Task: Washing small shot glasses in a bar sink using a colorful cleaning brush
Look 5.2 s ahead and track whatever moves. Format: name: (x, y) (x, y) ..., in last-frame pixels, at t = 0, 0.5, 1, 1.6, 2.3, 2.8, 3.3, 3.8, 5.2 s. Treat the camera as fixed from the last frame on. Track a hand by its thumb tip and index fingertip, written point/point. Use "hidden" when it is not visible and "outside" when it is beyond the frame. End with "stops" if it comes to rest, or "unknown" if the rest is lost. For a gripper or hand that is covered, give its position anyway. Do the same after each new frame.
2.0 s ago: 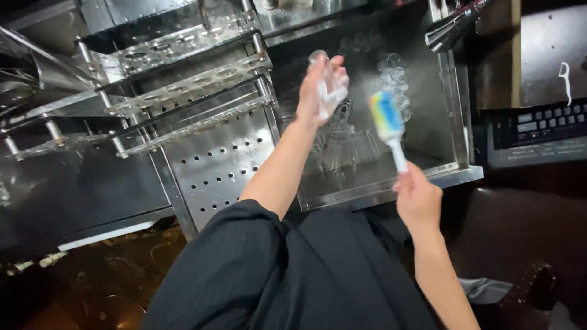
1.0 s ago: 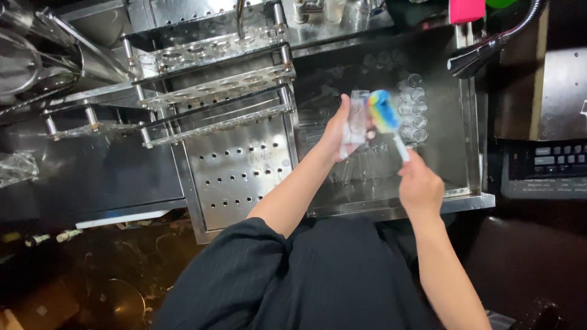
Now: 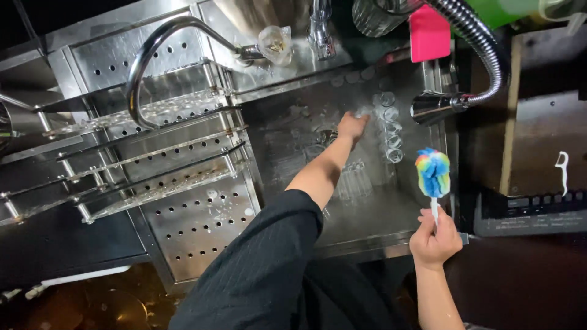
rainbow sponge brush with white handle: (434, 187) (448, 197) (440, 202) (444, 183) (351, 171) (367, 181) (367, 162) (316, 63) (292, 29)
clear shot glass: hidden hidden hidden (378, 177) (314, 161) (316, 191) (306, 205) (291, 210) (287, 197)
left hand: (370, 116)/(355, 115) (364, 139)/(363, 140) (385, 176)/(383, 158) (385, 191)/(386, 186) (311, 141)/(325, 127) (305, 169)/(332, 161) (297, 175)/(322, 168) (283, 188)/(296, 179) (283, 175)/(290, 170)
right hand: (435, 212)/(428, 208) (438, 215)/(431, 215) (439, 218)/(427, 220) (440, 215)/(435, 210) (360, 223)/(359, 213) (344, 227)/(355, 220) (339, 213)/(336, 219) (299, 63)/(300, 66) (294, 38)/(293, 38)

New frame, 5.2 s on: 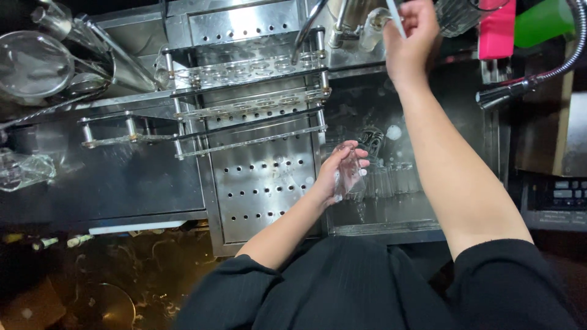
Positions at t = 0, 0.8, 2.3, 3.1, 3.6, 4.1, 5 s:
rainbow sponge brush with white handle: (394, 14) (399, 21) (398, 22) (411, 22) (446, 21) (416, 163) (409, 158)
clear shot glass: (349, 170) (347, 170) (384, 67) (389, 50) (370, 63) (398, 103) (402, 122)
left hand: (348, 148)/(355, 145) (348, 150)/(353, 146) (393, 80)/(387, 27) (404, 56)/(383, 16) (387, 66)/(373, 45) (400, 81)/(392, 77) (384, 94)/(389, 95)
right hand: (392, 23)/(395, 20) (404, 36)/(413, 4) (391, 39)/(402, 0) (402, 46)/outside (432, 38)/(434, 20) (426, 209)/(424, 195) (414, 211)/(410, 210)

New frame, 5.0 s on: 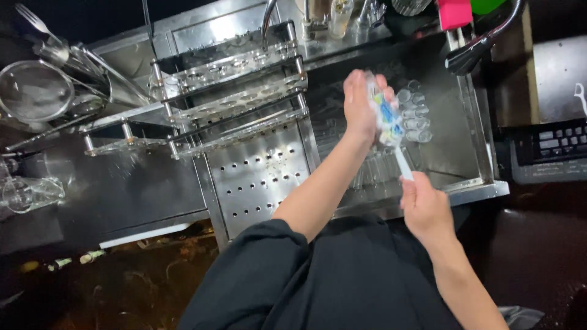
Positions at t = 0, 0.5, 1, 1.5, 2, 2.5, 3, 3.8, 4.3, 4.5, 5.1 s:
rainbow sponge brush with white handle: (392, 134) (401, 139) (392, 133) (374, 136) (391, 134) (374, 145) (409, 122) (440, 124) (450, 122) (442, 122) (434, 137)
clear shot glass: (378, 99) (363, 128) (362, 129) (346, 134) (353, 135) (351, 136) (361, 135) (381, 151) (377, 150) (389, 150) hidden
left hand: (356, 76)/(362, 77) (345, 94)/(376, 91) (343, 103)/(376, 107) (332, 109)/(360, 112) (333, 112)/(363, 127) (343, 118)/(360, 126) (354, 119)/(371, 121) (390, 150)/(392, 138) (384, 141)/(367, 131) (399, 152)/(384, 140) (436, 167)/(436, 159)
right hand: (403, 183)/(401, 184) (415, 186)/(415, 185) (410, 177)/(409, 171) (403, 165)/(404, 161) (411, 164)/(420, 163) (400, 169)/(407, 167) (427, 157)/(434, 154) (463, 153)/(467, 151) (471, 153)/(474, 153) (463, 153)/(469, 155) (456, 160)/(464, 162)

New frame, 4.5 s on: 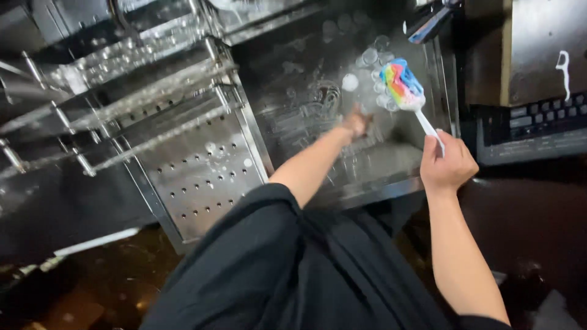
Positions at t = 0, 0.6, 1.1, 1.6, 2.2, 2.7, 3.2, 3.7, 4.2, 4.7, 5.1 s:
rainbow sponge brush with white handle: (411, 99) (402, 116) (406, 118) (405, 117) (423, 109) (333, 139) (320, 133) (363, 167) (330, 144) (339, 135) (325, 151)
clear shot glass: (361, 122) hidden hidden (395, 132) stops
clear shot glass: hidden hidden hidden hidden (299, 148) (280, 129) (276, 127) (261, 129) (268, 188) (268, 213) (255, 212)
left hand: (373, 121)/(359, 107) (412, 136)/(414, 125) (374, 127)/(373, 116) (381, 135)/(378, 129) (331, 104)/(316, 88) (316, 86)/(298, 71) (303, 83)/(295, 67) (266, 76)/(303, 77) (288, 107)/(320, 114) (312, 121)/(332, 137) (297, 125)/(321, 149)
right hand: (432, 137)/(439, 136) (424, 145)/(433, 144) (431, 146)/(438, 145) (426, 143)/(437, 144) (436, 142)/(439, 142) (353, 180)/(353, 168) (340, 177)/(338, 162) (399, 220)/(392, 202) (369, 189)/(369, 178) (367, 181)/(367, 171) (368, 181)/(367, 170)

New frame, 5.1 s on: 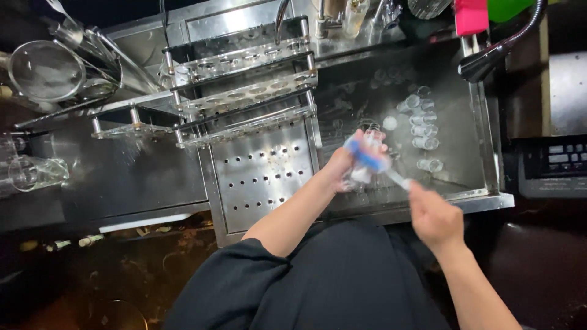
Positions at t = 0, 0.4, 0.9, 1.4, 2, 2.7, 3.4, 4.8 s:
rainbow sponge brush with white handle: (376, 163) (394, 147) (392, 147) (392, 146) (376, 152) (473, 125) (478, 139) (383, 149)
clear shot glass: (366, 158) (362, 156) (359, 152) (360, 155) (370, 154) (393, 157) (426, 155) (426, 155)
left hand: (361, 131)/(380, 155) (361, 129)/(378, 141) (359, 126)/(378, 135) (361, 128)/(374, 142) (368, 124)/(382, 137) (407, 156)/(398, 161) (390, 164)/(385, 165) (382, 110)/(365, 94)
right hand: (415, 193)/(415, 183) (416, 188)/(415, 181) (413, 188)/(411, 181) (411, 189)/(410, 179) (414, 180)/(412, 171) (480, 164)/(481, 158) (479, 169)/(477, 168) (395, 185)/(397, 176)

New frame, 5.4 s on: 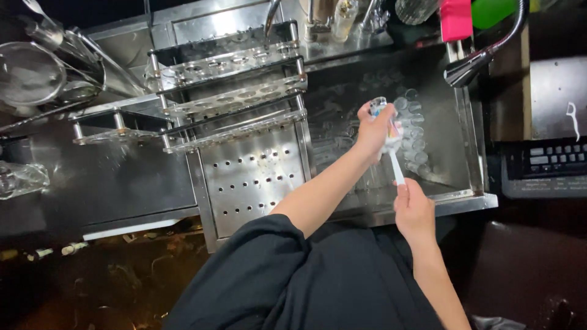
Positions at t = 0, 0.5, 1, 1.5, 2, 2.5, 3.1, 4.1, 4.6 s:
rainbow sponge brush with white handle: (392, 143) (392, 156) (361, 155) (360, 154) (373, 151) (442, 143) (440, 156) (400, 145) (370, 132)
clear shot glass: (383, 117) (371, 135) (347, 138) (350, 144) (357, 146) (362, 127) (385, 104) hidden hidden
clear shot glass: hidden hidden hidden hidden hidden hidden hidden (373, 104) (356, 113)
left hand: (391, 105)/(374, 104) (370, 119)/(382, 118) (337, 125)/(362, 132) (342, 122)/(364, 129) (350, 122)/(367, 129) (364, 116)/(366, 116) (390, 103)/(382, 114) (378, 107)/(362, 81) (366, 105)/(348, 94)
right hand: (401, 185)/(395, 184) (418, 203)/(417, 194) (394, 188)/(392, 178) (388, 191)/(386, 184) (393, 188)/(394, 182) (448, 177)/(445, 171) (451, 188)/(446, 183) (421, 187)/(420, 177) (387, 169)/(387, 168)

